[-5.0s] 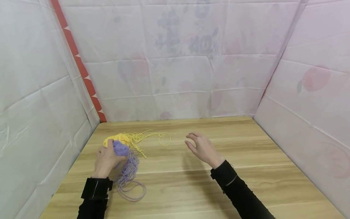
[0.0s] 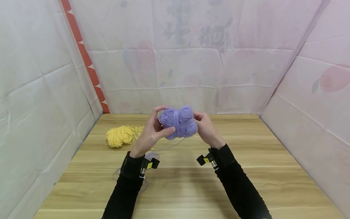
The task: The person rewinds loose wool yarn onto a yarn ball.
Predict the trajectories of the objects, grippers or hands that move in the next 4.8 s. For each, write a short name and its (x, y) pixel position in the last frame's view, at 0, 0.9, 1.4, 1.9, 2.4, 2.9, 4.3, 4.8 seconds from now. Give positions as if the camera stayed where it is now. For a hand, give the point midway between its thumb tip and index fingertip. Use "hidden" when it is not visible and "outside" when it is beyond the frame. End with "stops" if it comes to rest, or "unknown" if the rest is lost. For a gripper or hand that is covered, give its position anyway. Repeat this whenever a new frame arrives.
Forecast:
purple yarn ball: (179, 123) (165, 112) (167, 114) (175, 121) (178, 126) (180, 131) (185, 137) (180, 130)
left hand: (177, 120) (161, 111) (166, 114) (179, 121) (183, 126) (186, 131) (185, 134) (179, 126)
right hand: (191, 119) (187, 128) (186, 131) (187, 131) (192, 128) (195, 127) (196, 127) (193, 133)

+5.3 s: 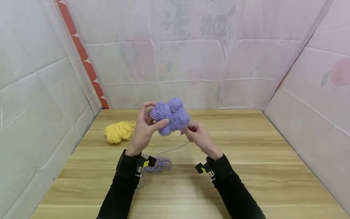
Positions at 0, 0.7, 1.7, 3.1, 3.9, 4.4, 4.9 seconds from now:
purple yarn ball: (171, 116) (168, 113) (177, 126) (182, 133) (184, 138) (181, 130) (166, 112)
left hand: (167, 114) (166, 112) (181, 126) (184, 133) (183, 134) (178, 123) (163, 109)
right hand: (187, 132) (184, 135) (195, 126) (198, 125) (196, 125) (193, 130) (186, 128)

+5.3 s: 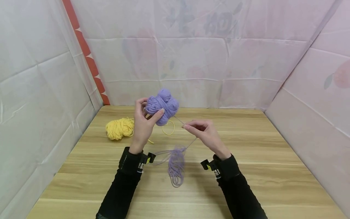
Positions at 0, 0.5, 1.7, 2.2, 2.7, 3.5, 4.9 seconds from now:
purple yarn ball: (162, 106) (172, 115) (185, 137) (183, 132) (178, 121) (170, 112) (186, 142)
left hand: (161, 105) (176, 115) (186, 136) (181, 128) (175, 118) (171, 110) (188, 138)
right hand: (191, 129) (196, 130) (199, 126) (198, 129) (198, 133) (184, 136) (199, 127)

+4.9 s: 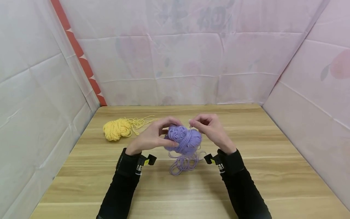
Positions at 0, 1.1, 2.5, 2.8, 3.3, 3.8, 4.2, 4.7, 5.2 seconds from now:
purple yarn ball: (184, 140) (169, 112) (177, 124) (181, 131) (184, 139) (180, 130) (171, 117) (160, 107) (156, 107)
left hand: (185, 137) (164, 110) (181, 122) (186, 130) (186, 137) (179, 126) (168, 114) (156, 106) (155, 106)
right hand: (196, 125) (188, 130) (197, 125) (199, 124) (195, 125) (193, 128) (192, 129) (189, 131) (190, 134)

